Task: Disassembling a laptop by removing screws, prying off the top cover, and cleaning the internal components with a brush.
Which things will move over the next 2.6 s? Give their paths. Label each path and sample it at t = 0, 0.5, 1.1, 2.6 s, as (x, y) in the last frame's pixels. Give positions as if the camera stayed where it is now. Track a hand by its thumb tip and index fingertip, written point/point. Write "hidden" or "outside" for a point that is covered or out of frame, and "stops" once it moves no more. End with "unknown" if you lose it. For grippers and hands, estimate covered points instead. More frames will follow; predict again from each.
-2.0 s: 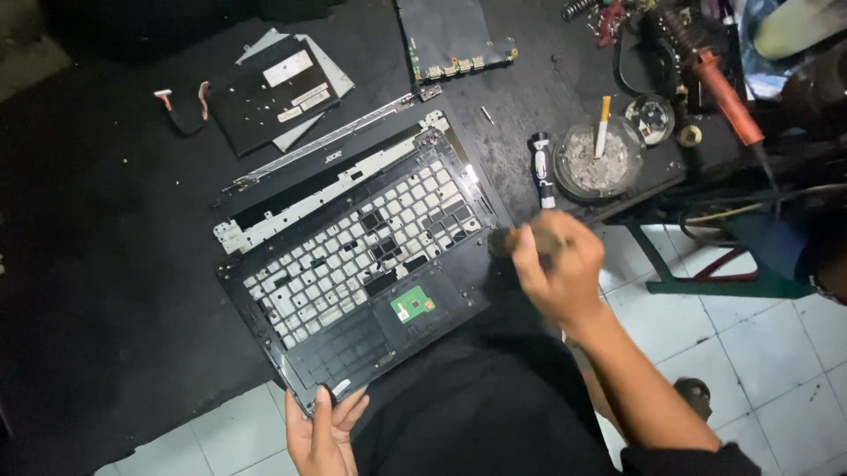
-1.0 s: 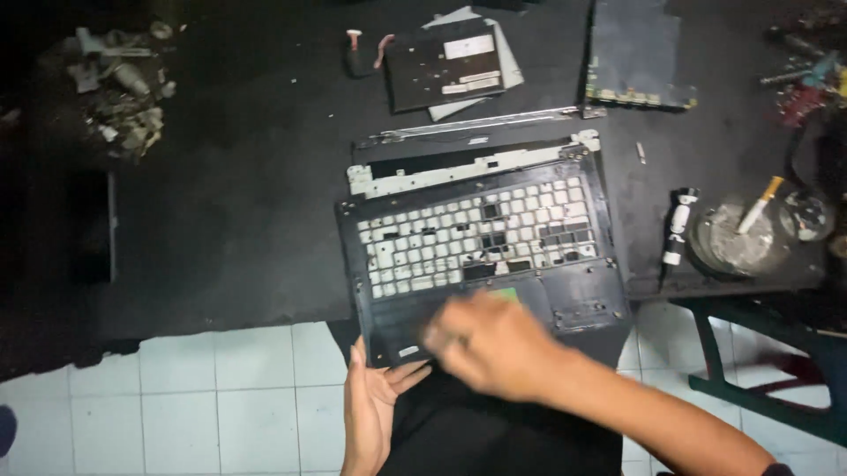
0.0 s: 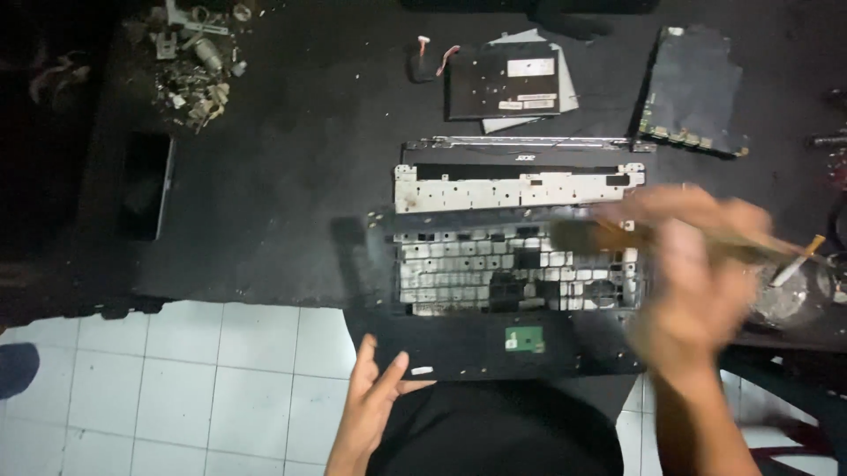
black laptop palmrest cover: (510, 291) (487, 146) (789, 130) (525, 259)
wooden-handled brush: (668, 241) (611, 310) (685, 308) (550, 314)
left hand: (401, 354)/(366, 336) (362, 280)/(347, 256) (453, 253)/(480, 194) (435, 250)/(497, 221)
right hand: (674, 237)/(639, 222) (635, 297)/(611, 259) (636, 248)/(658, 282) (507, 317)/(527, 318)

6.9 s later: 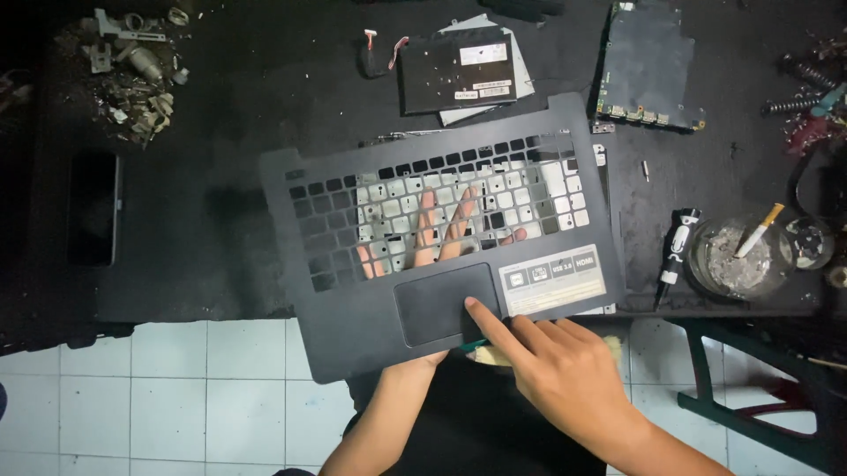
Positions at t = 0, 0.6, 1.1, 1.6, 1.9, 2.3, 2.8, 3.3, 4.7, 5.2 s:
black laptop palmrest cover: (441, 238) (448, 241) (390, 268) (156, 256) (265, 196) (216, 258) (339, 309) (408, 338) (478, 235) (477, 249)
silver metal keyboard backplate: (479, 212) (479, 212) (479, 212) (479, 212) (479, 212) (488, 237) (509, 229) (520, 173) (465, 325) (469, 322)
wooden-handled brush: (510, 354) (535, 350) (520, 349) (341, 340) (400, 313) (540, 339) (581, 326) (621, 285) (688, 284) (682, 268)
left hand: (482, 263)/(499, 207) (515, 280)/(519, 224) (322, 276)/(374, 198) (191, 304)/(212, 260) (168, 326)/(145, 290) (121, 373)/(119, 349) unknown
right hand: (549, 347)/(473, 300) (538, 352)/(448, 309) (491, 323)/(431, 309) (305, 332)/(302, 299) (359, 333)/(341, 284) (558, 322)/(508, 309) (559, 268)/(527, 267) (588, 200)/(598, 194) (608, 271)/(606, 265) (640, 250)/(640, 251)

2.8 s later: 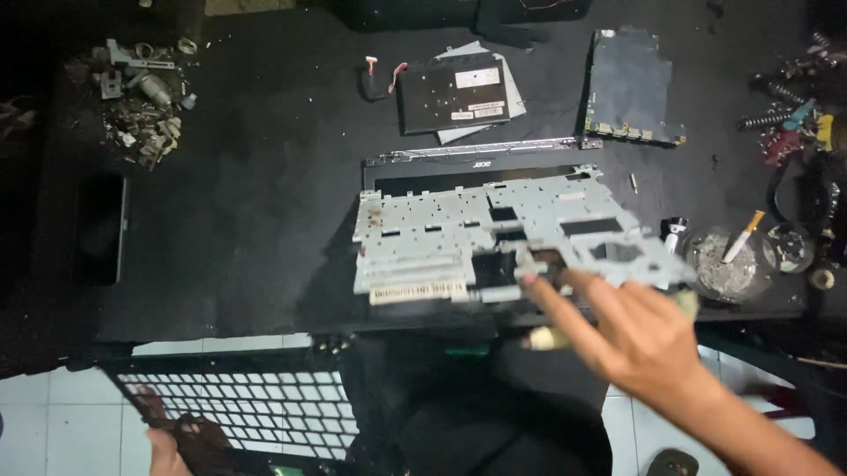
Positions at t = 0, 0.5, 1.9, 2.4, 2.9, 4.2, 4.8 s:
black laptop palmrest cover: (340, 327) (408, 356) (479, 249) (478, 262) (467, 264) (494, 310) (493, 294)
silver metal keyboard backplate: (510, 241) (525, 188) (471, 335) (473, 332) (467, 328) (496, 305) (492, 253)
wooden-handled brush: (582, 331) (618, 287) (680, 288) (673, 274) (662, 262) (679, 234) (633, 157)
right hand: (559, 276)/(529, 275) (584, 210)/(593, 204) (605, 279)/(602, 273) (633, 259)/(633, 259) (626, 254)/(631, 250) (633, 224)/(627, 232) (598, 164)/(611, 156)

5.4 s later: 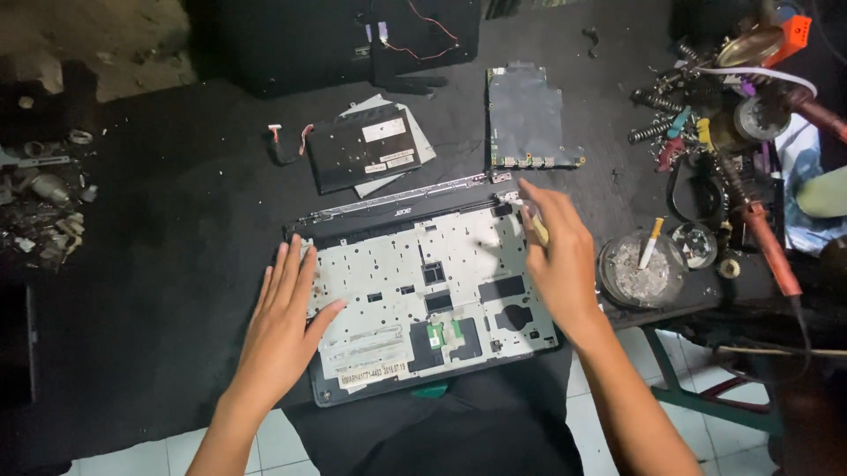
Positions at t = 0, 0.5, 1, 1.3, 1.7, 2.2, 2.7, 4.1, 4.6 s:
silver metal keyboard backplate: (426, 294) (426, 294) (424, 287) (425, 280) (427, 279) (424, 277) stops
wooden-handled brush: (539, 231) (515, 249) (504, 249) (503, 240) (501, 240) (501, 240) (507, 251) stops
left hand: (343, 306)/(314, 245) (349, 311)/(317, 248) (354, 314)/(318, 250) (355, 310)/(319, 249) (354, 310)/(317, 255) (349, 300)/(322, 247) (376, 307)/(351, 254) stops
right hand: (535, 226)/(519, 182) (555, 262)/(519, 200) (548, 256)/(510, 194) (545, 247)/(506, 187) (532, 248)/(499, 196) (534, 256)/(500, 200) (533, 259)/(501, 209) (542, 252)/(515, 197) (536, 248)/(514, 199)

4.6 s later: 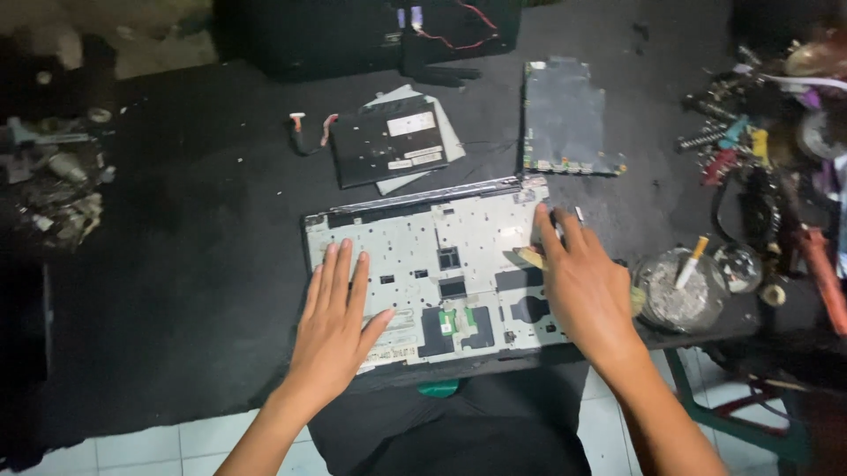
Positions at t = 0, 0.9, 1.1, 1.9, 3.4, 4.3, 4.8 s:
wooden-handled brush: (536, 259) (537, 257) (537, 257) (538, 256) (600, 184) stops
black and white screwdriver: hidden hidden hidden hidden (622, 297) (630, 315) (605, 354)
left hand: (393, 314)/(368, 254) (394, 310)/(368, 253) (394, 309)/(365, 254) (392, 311)/(363, 255) (366, 284)/(367, 258) (398, 107)/(398, 105) (413, 118)/(410, 118)
right hand: (564, 261)/(545, 207) (553, 260)/(542, 209) (563, 265)/(543, 208) (567, 266)/(544, 207) (614, 238)/(657, 234) (630, 311)/(643, 300) (607, 355)/(627, 291)

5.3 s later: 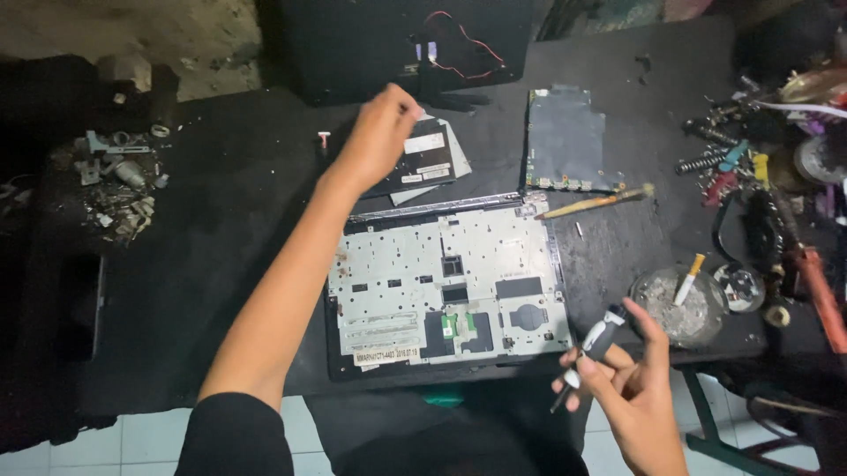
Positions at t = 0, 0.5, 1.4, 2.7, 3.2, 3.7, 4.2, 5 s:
black and white screwdriver: (592, 350) (613, 319) (603, 336) (603, 339) (607, 341) (617, 324) (626, 434) (568, 473)
left hand: (413, 115)/(415, 121) (401, 118)/(402, 118) (443, 112)/(433, 113) (426, 106)/(434, 105) (443, 107)/(433, 113) (407, 257)/(421, 235) (456, 372)/(460, 374) (473, 386)/(482, 392)
right hand: (586, 363)/(626, 301) (603, 328)/(660, 281) (596, 344)/(643, 300) (594, 350)/(641, 302) (598, 353)/(646, 305) (596, 340)/(683, 301) (581, 416)/outside (504, 432)/(539, 417)

